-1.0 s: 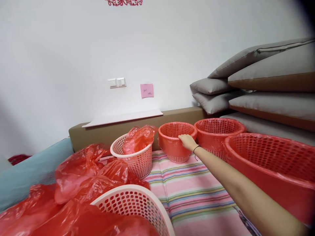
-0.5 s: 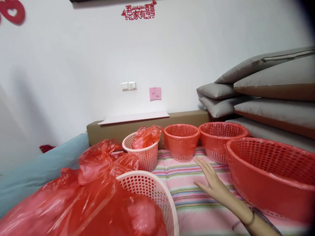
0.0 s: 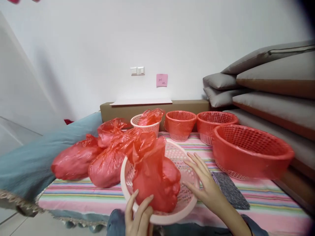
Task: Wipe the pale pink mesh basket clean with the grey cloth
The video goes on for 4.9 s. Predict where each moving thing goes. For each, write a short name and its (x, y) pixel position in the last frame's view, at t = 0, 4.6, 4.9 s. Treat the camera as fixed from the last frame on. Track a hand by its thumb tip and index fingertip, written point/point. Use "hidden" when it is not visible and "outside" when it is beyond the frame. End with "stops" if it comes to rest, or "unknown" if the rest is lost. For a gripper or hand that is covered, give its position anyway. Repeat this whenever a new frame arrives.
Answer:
pale pink mesh basket: (160, 182) (174, 154) (176, 151)
filled red plastic bag: (155, 177) (89, 146) (90, 144)
left hand: (146, 212)/(153, 211) (99, 146)/(92, 146) (89, 138)/(79, 139)
right hand: (184, 180)/(183, 163) (185, 154)/(183, 143) (201, 160)/(199, 149)

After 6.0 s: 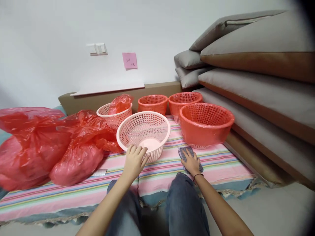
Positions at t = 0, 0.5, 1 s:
pale pink mesh basket: (144, 136) (145, 167) (153, 200)
grey cloth with purple edge: (189, 159) (206, 169) hidden
left hand: (149, 155)/(148, 152) (148, 213)/(153, 203) outside
right hand: (183, 160)/(183, 151) (207, 162)/(207, 153) unknown

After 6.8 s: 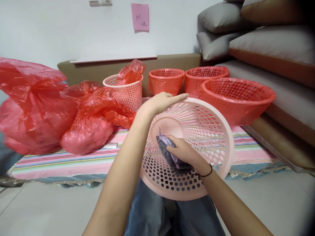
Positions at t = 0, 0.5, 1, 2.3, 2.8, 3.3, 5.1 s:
pale pink mesh basket: (186, 148) (187, 153) (188, 153) (188, 149) (191, 152) (196, 162) (187, 191)
grey cloth with purple edge: (172, 154) (167, 162) (169, 162) (169, 162) (169, 164) (169, 165) (184, 173)
left hand: (191, 95)/(181, 106) (196, 103)/(188, 114) (197, 103)/(187, 113) (200, 100)/(187, 109) (210, 107)/(194, 114) (226, 122)/(203, 126) (191, 174)/(186, 158)
right hand: (167, 148)/(160, 141) (170, 163)/(167, 161) (172, 163)/(168, 162) (170, 166)/(165, 164) (166, 176)/(163, 152) (161, 160)/(163, 155) (157, 169)/(155, 159)

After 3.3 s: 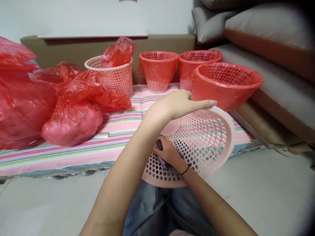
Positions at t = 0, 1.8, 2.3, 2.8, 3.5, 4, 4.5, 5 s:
pale pink mesh basket: (187, 144) (179, 169) (173, 148) (173, 148) (167, 146) stops
grey cloth with purple edge: (161, 151) (176, 156) (165, 155) (166, 151) (164, 140) (161, 141) stops
left hand: (218, 102)/(194, 109) (183, 153)/(178, 139) unknown
right hand: (153, 146)/(156, 142) (150, 155)/(148, 146) (151, 154)/(148, 145) (152, 156)/(149, 146) (159, 135)/(155, 127) (150, 142)/(150, 134) stops

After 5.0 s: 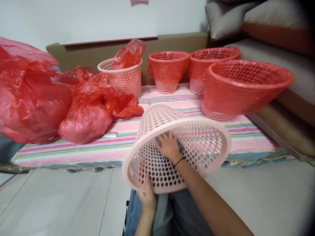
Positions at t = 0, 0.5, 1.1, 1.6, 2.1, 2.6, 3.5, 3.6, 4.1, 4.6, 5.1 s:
grey cloth with purple edge: (169, 144) (169, 144) (168, 154) (169, 174) (166, 144) (165, 142) (165, 145) (164, 144) (169, 143) stops
right hand: (158, 144)/(158, 136) (158, 144)/(158, 136) (158, 157)/(155, 144) (166, 178)/(157, 162) (162, 138)/(158, 128) (159, 143)/(161, 141) (163, 141)/(160, 140) (161, 141)/(159, 138) (159, 147)/(160, 138) (163, 146)/(162, 141) (162, 148)/(162, 141)

